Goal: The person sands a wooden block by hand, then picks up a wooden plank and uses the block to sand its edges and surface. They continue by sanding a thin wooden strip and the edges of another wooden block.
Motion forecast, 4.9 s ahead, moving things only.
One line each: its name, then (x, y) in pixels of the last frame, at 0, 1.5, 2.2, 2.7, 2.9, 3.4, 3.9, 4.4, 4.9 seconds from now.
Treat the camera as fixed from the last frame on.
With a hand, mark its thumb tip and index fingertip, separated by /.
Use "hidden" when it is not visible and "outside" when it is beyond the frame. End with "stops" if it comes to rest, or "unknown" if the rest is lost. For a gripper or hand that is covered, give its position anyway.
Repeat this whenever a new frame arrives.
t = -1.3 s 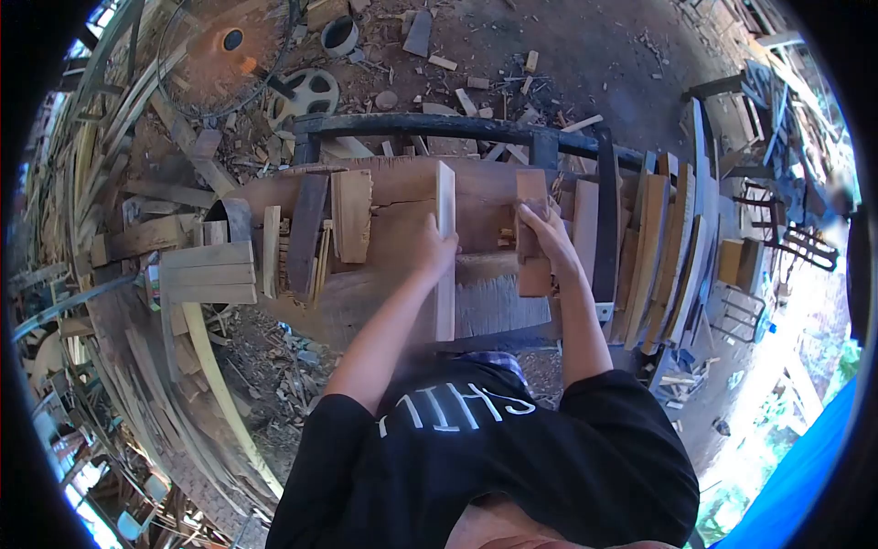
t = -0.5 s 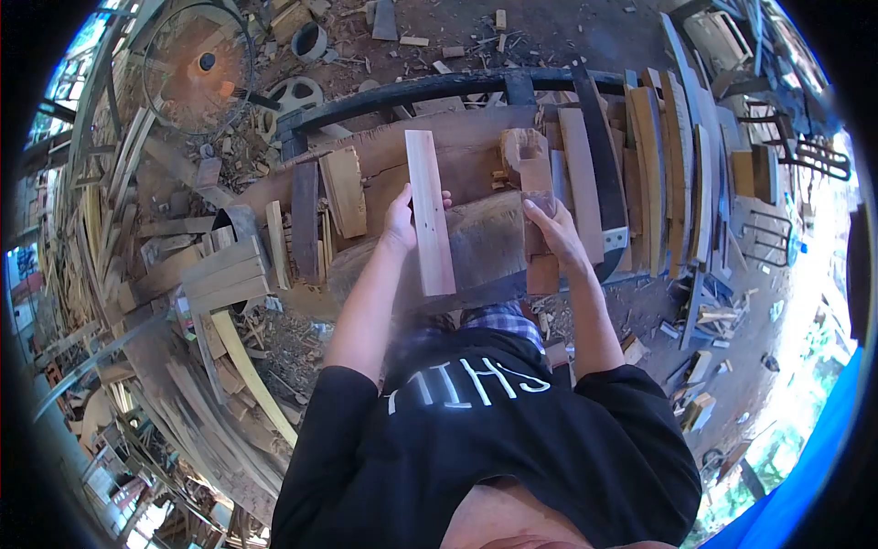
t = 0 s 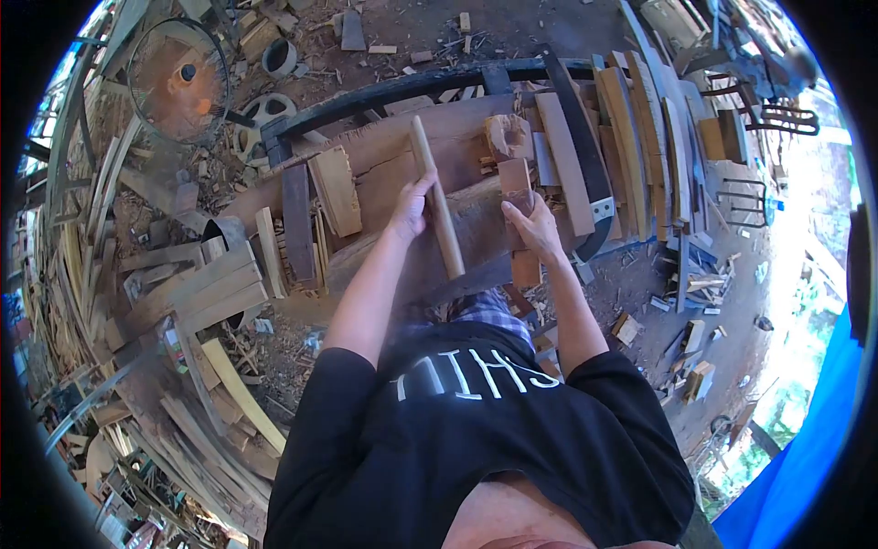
thin light wooden plank: (438, 199) (422, 203) (440, 220) (440, 217) (439, 214) (437, 213) stops
brown wooden sanding block: (520, 220) (519, 236) (518, 235) (516, 222) (472, 180) (435, 144) (445, 151) (442, 126) (435, 124)
left hand: (432, 172)/(435, 184) (400, 184)/(402, 177) (418, 187)/(431, 190) (454, 214)/(459, 220) (450, 239)/(432, 211) (445, 244)/(430, 210) (445, 235)/(431, 206) stops
right hand: (506, 206)/(521, 199) (507, 219)/(523, 206) (507, 218)/(521, 208) (500, 206)/(515, 195) (449, 168)/(473, 156) (416, 142)/(432, 129) (425, 146)/(440, 133) (419, 118)/(438, 108) (418, 118)/(428, 110)

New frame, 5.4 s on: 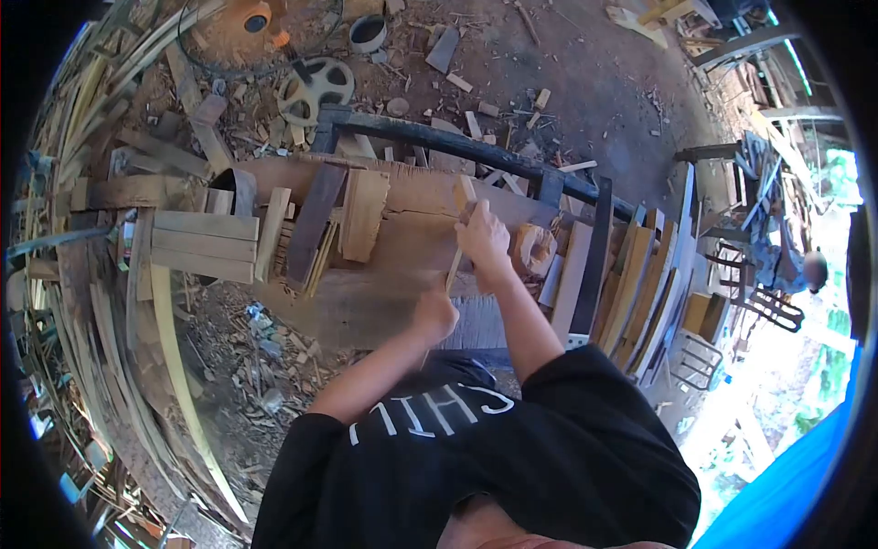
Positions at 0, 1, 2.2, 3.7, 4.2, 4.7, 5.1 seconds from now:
brown wooden sanding block: (475, 231) (479, 203) (500, 219) (475, 195) (472, 208) (476, 197) (475, 194)
right hand: (463, 220)/(481, 211) (462, 193)/(483, 182) (502, 206)/(495, 199) (459, 191)/(477, 174) (454, 214)/(472, 187) (458, 192)/(477, 168) (461, 192)/(478, 170)

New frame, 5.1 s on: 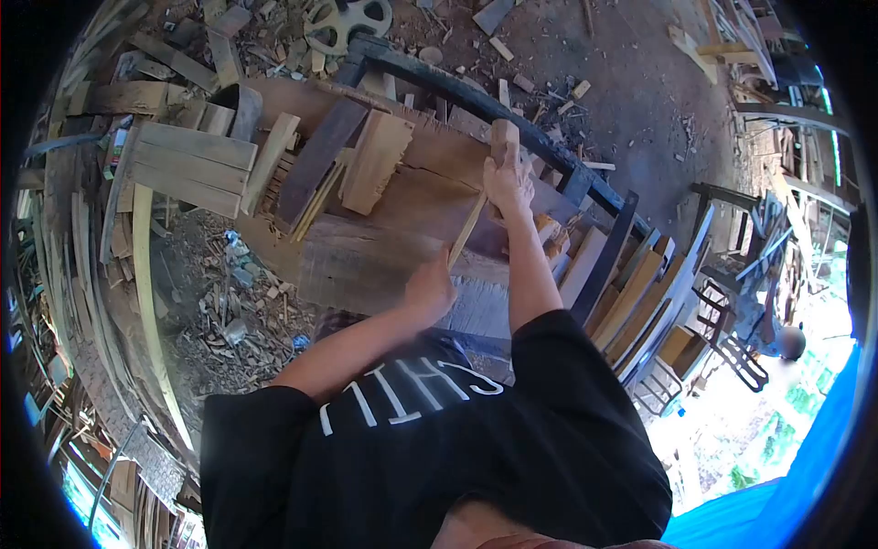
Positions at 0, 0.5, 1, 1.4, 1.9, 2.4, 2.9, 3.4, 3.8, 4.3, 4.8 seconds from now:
brown wooden sanding block: (505, 172) (496, 183) (499, 177) (505, 168) (499, 169) (491, 189) (503, 168) (498, 185) (497, 191) (501, 200) (505, 172)
left hand: (444, 281)/(446, 243) (445, 279)/(445, 241) (444, 279)/(445, 245) (445, 281)/(446, 244) (458, 276)/(455, 259) (448, 270)/(448, 258) stops
right hand: (491, 166)/(515, 148) (476, 181)/(505, 158) (483, 177)/(511, 156) (489, 166)/(514, 142) (481, 173)/(495, 151) (477, 187)/(504, 166) (488, 162)/(512, 143) (484, 179)/(510, 157) (479, 182)/(507, 159) (482, 196)/(513, 176) (493, 169)/(520, 150)

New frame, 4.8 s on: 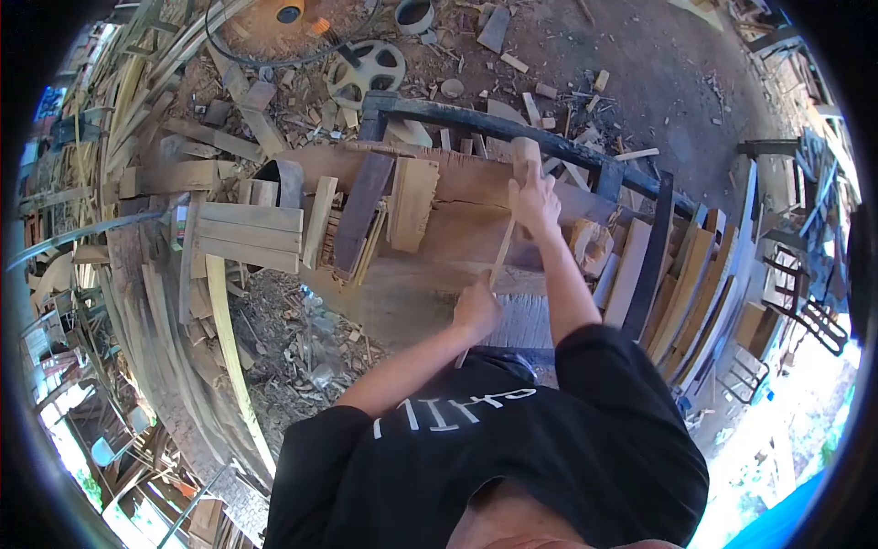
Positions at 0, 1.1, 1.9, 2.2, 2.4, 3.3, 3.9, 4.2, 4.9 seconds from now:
brown wooden sanding block: (527, 187) (524, 190) (525, 189) (519, 210) (524, 194) (518, 212) (527, 191) (526, 188) (524, 202)
right hand: (514, 187)/(535, 162) (512, 190)/(534, 164) (511, 185)/(531, 162) (507, 207)/(527, 178) (512, 193)/(530, 166) (503, 212)/(525, 182) (514, 189)/(534, 162) (511, 190)/(532, 162) (504, 207)/(527, 176)

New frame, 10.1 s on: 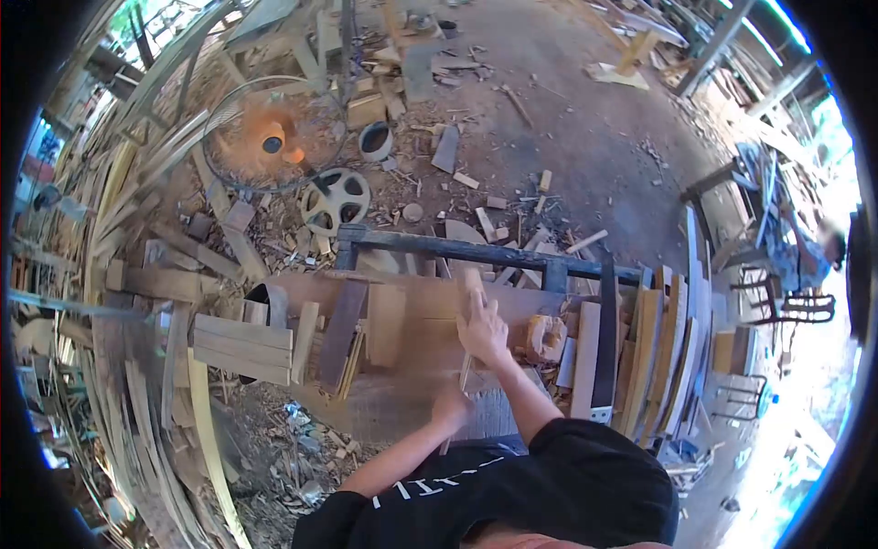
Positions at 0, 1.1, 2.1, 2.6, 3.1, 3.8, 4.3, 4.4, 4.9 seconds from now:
brown wooden sanding block: (476, 313) (481, 323) (473, 355) (482, 304) (483, 293) (483, 295) (482, 307) (480, 315) (482, 297)
right hand: (461, 321)/(478, 295) (467, 320)/(482, 297) (464, 372)/(475, 336) (470, 312)/(480, 284) (472, 298)/(484, 276) (474, 293)/(486, 272) (472, 309)/(483, 285) (469, 324)/(480, 298) (472, 296)/(484, 274)

